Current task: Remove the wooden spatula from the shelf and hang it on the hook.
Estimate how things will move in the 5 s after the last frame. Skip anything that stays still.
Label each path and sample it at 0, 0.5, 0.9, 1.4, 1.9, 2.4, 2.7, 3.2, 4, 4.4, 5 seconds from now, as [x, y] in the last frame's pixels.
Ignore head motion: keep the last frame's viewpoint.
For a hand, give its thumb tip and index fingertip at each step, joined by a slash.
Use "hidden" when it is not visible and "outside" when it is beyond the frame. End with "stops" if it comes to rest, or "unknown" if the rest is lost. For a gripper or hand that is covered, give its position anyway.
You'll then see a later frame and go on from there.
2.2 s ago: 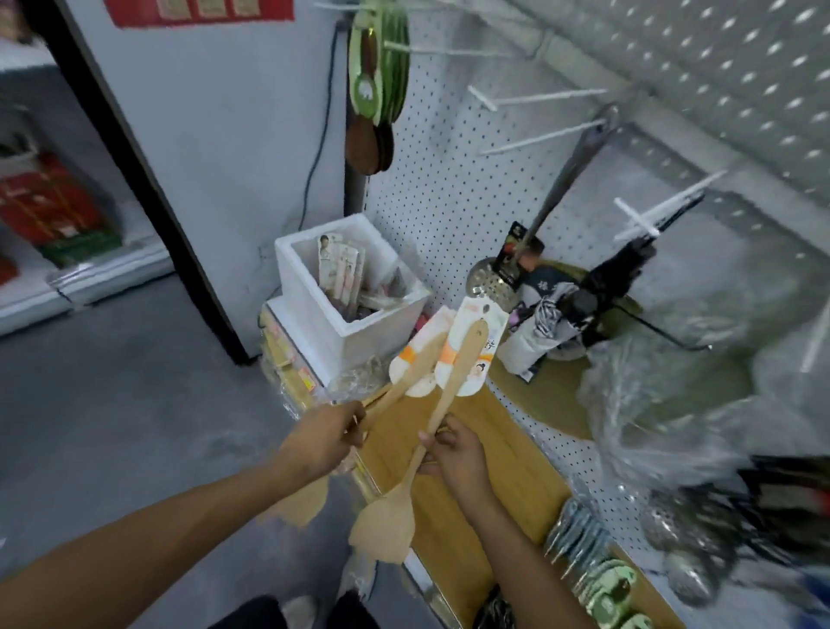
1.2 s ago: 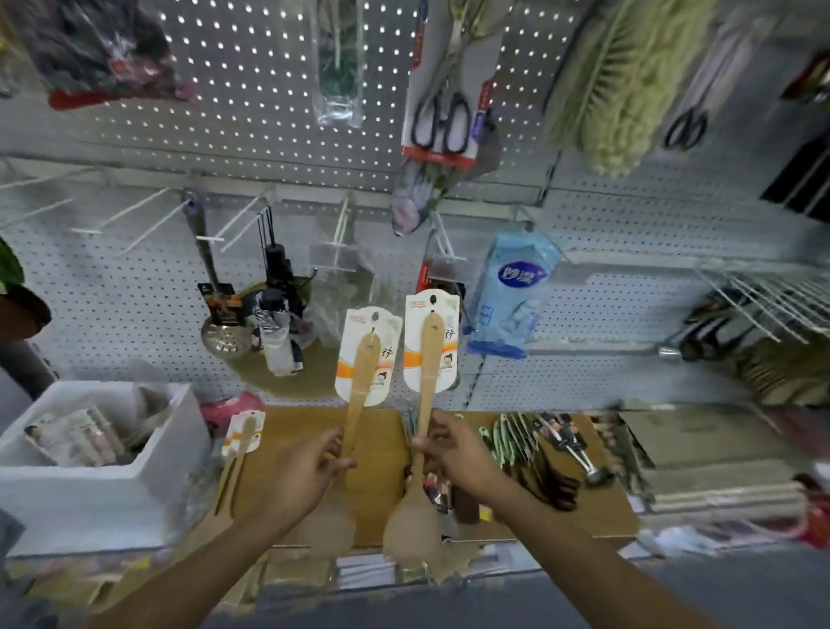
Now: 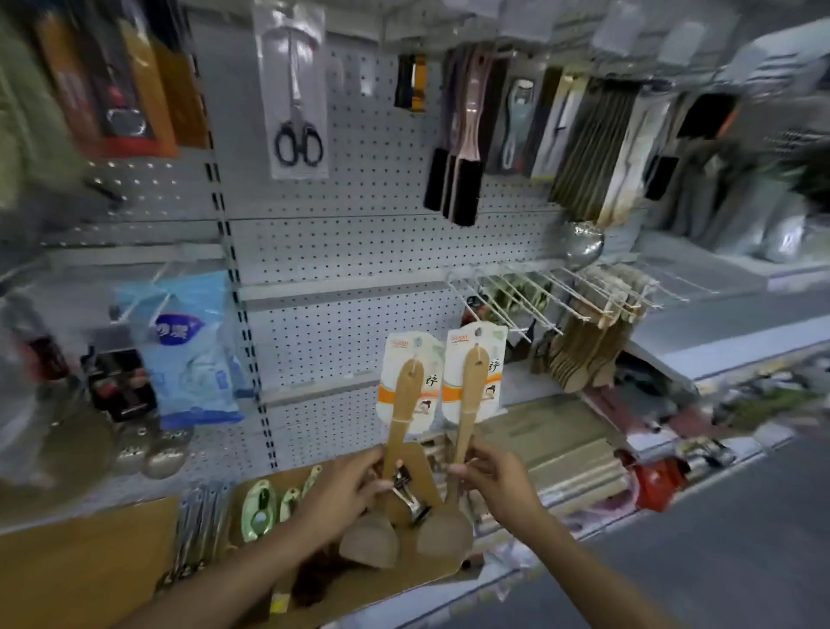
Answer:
wooden spatula with card label: [462, 447] [619, 449] [687, 407] [712, 370] [709, 358] [691, 361] [677, 360] [652, 341] [636, 333] stops
wooden spatula with card label: [392, 457] [553, 444] [623, 395] [660, 366] [689, 355] [693, 354] [696, 351] [683, 352] [684, 356] [695, 363] [678, 359]
left hand: [395, 480]/[393, 467] [549, 464]/[541, 455] [613, 418]/[608, 412] [652, 387]/[649, 381] [677, 378]/[672, 371] [678, 379]/[670, 375] [679, 377]/[674, 373] [671, 376]/[659, 376] [673, 382]/[665, 380] [682, 397]/[673, 392] [661, 401]/[671, 395]
right hand: [454, 470]/[452, 466] [605, 465]/[602, 461] [675, 424]/[672, 418] [701, 388]/[706, 383] [706, 374]/[709, 370] [689, 376]/[692, 369] [680, 373]/[678, 368] [654, 350]/[653, 349] [668, 371]/[663, 359] [680, 378]/[679, 376] [665, 371]/[666, 365]

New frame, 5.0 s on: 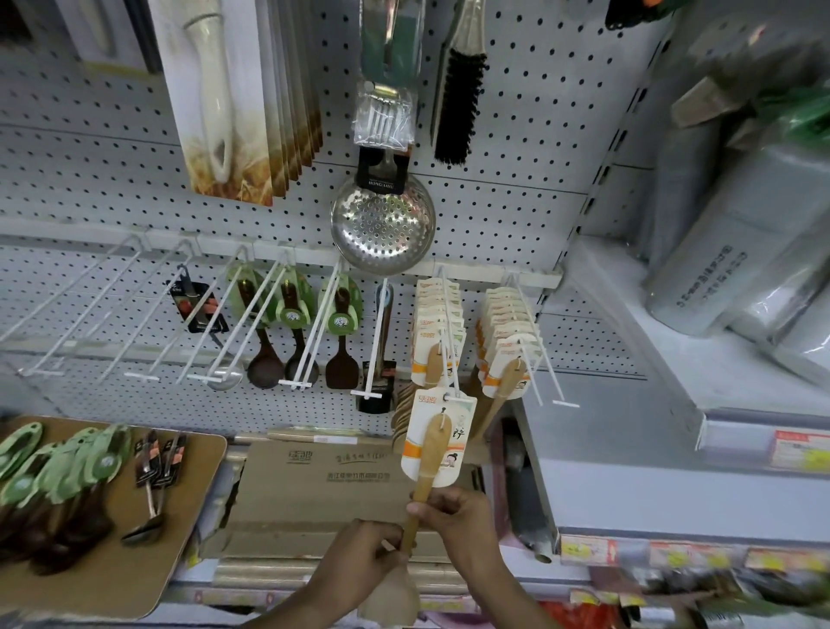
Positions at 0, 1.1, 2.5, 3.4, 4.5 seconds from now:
wooden spatula with card label: [416, 508] [422, 472] [430, 404] [409, 416] hidden
left hand: [402, 558]/[411, 560] [413, 523]/[414, 526] [384, 450]/[389, 428] [230, 501]/[228, 454] outside
right hand: [409, 514]/[409, 505] [413, 484]/[413, 475] [441, 449]/[437, 426] [296, 480]/[285, 435] outside

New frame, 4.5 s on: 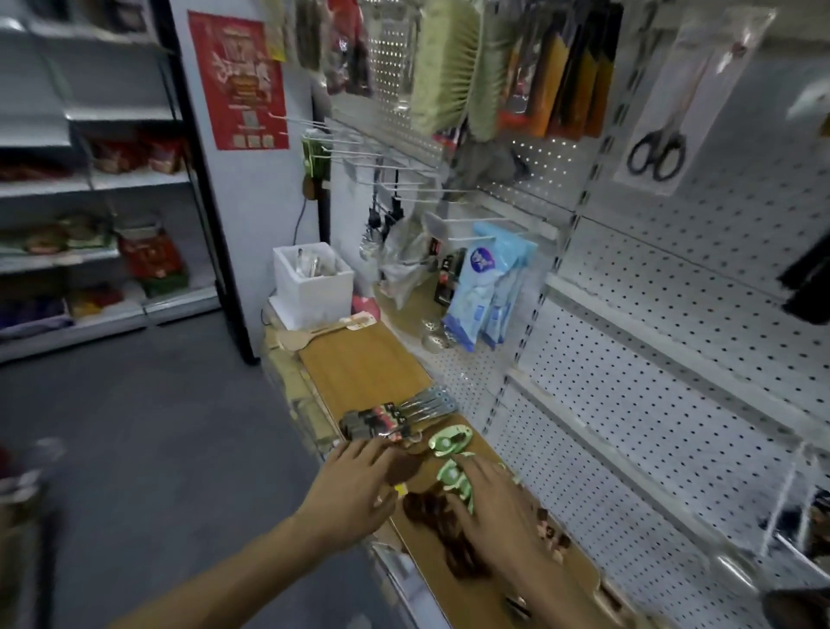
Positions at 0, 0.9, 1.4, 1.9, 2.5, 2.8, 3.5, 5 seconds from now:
wooden spatula with card label: [320, 332] [320, 332] [320, 332] [320, 332] [322, 330] [324, 330] [298, 305] [367, 421]
wooden spatula with card label: [319, 328] [319, 328] [319, 328] [319, 328] [321, 325] [323, 327] [291, 302] [360, 370]
left hand: [400, 493]/[402, 456] [312, 315]/[317, 301] [270, 277]/[279, 270] [289, 278]/[295, 273] [323, 317]/[325, 317] [323, 321]/[324, 323] [287, 300]/[285, 296] [341, 374]/[354, 369]
right hand: [449, 489]/[454, 451] [344, 320]/[348, 304] [303, 282]/[312, 272] [310, 286]/[319, 282] [330, 318]/[333, 324] [329, 321]/[325, 323] [294, 298]/[293, 299] [360, 408]/[364, 404]

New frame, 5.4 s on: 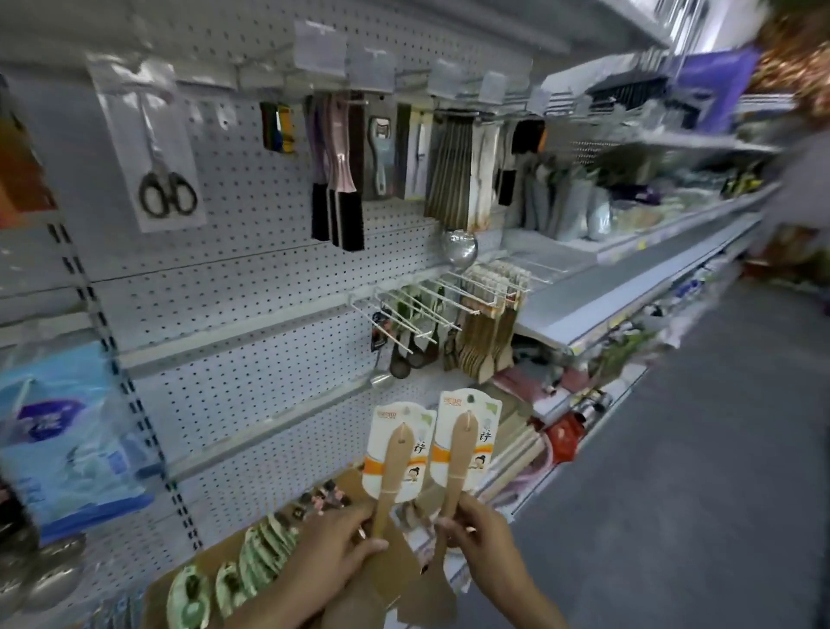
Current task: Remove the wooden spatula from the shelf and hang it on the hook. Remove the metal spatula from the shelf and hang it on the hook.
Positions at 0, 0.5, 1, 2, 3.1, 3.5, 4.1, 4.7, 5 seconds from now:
wooden spatula with card label: [449, 511] [531, 396] [562, 350] [572, 329] [549, 326] [531, 321] [530, 318] [523, 315] [523, 315]
wooden spatula with card label: [380, 521] [483, 404] [522, 356] [550, 336] [548, 333] [545, 333] [545, 332] [552, 329] [549, 339]
left hand: [393, 536]/[392, 518] [490, 410]/[488, 403] [530, 362]/[535, 349] [558, 337]/[553, 339] [556, 334]/[547, 340] [552, 333]/[544, 340] [549, 335]/[546, 337] [553, 337]/[549, 338] [554, 347]/[549, 352]
right hand: [440, 520]/[434, 519] [526, 403]/[524, 400] [558, 358]/[554, 351] [569, 335]/[574, 336] [549, 330]/[548, 332] [534, 323]/[530, 324] [532, 327]/[531, 326] [553, 329]/[544, 327] [550, 341]/[546, 333]

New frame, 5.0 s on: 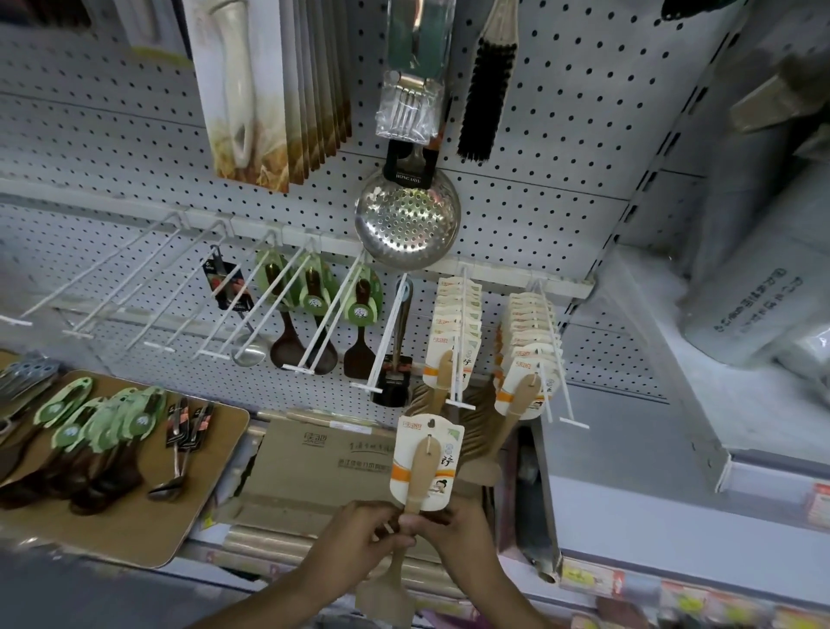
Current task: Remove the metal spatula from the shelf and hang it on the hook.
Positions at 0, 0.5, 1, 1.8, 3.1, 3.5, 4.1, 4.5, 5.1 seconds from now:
wooden spatula with card label: [410, 516] [412, 514] [414, 503] [420, 467] [435, 413] stops
left hand: [413, 540]/[405, 534] [402, 551]/[403, 556] [405, 532]/[405, 527] [410, 500]/[407, 500] [418, 466]/[417, 435] [366, 463]/[372, 423] [276, 522]/[271, 466] [147, 569]/[143, 513] outside
right hand: [402, 522]/[401, 502] [404, 508]/[407, 499] [415, 491]/[415, 484] [418, 455]/[416, 457] [435, 440]/[437, 433] [428, 441]/[423, 411] [340, 490]/[324, 448] [235, 522]/[220, 472] outside

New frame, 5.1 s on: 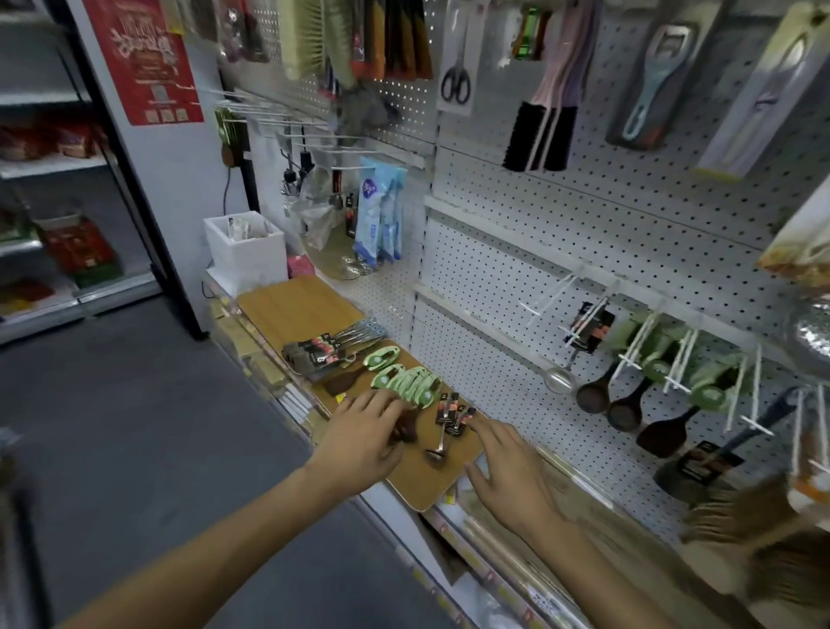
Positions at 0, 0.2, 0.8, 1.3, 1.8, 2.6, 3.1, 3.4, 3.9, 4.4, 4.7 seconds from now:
metal spatula with blue-tipped handle: hidden hidden hidden [335, 339] [335, 339] [339, 347] [340, 347] [339, 345] [328, 331] [292, 318] [279, 306]
metal spatula with blue-tipped handle: hidden hidden hidden [329, 335] [329, 335] [336, 343] [339, 342] [330, 338] [303, 325] [265, 301] [259, 288]
left hand: [403, 444]/[406, 410] [357, 425]/[364, 393] [291, 333]/[297, 316] [268, 306]/[278, 295] [262, 307]/[273, 301] [334, 336]/[339, 335] [340, 336]/[341, 335] [333, 331]/[335, 326] [306, 321]/[308, 316] [266, 298]/[270, 294] [259, 287]/[263, 281]
right hand: [466, 460]/[468, 422] [420, 434]/[424, 397] [333, 333]/[338, 313] [305, 307]/[312, 291] [290, 313]/[304, 305] [344, 342]/[349, 345] [346, 342]/[342, 344] [342, 337]/[341, 345] [331, 324]/[330, 329] [295, 309]/[295, 316] [284, 302]/[281, 299]

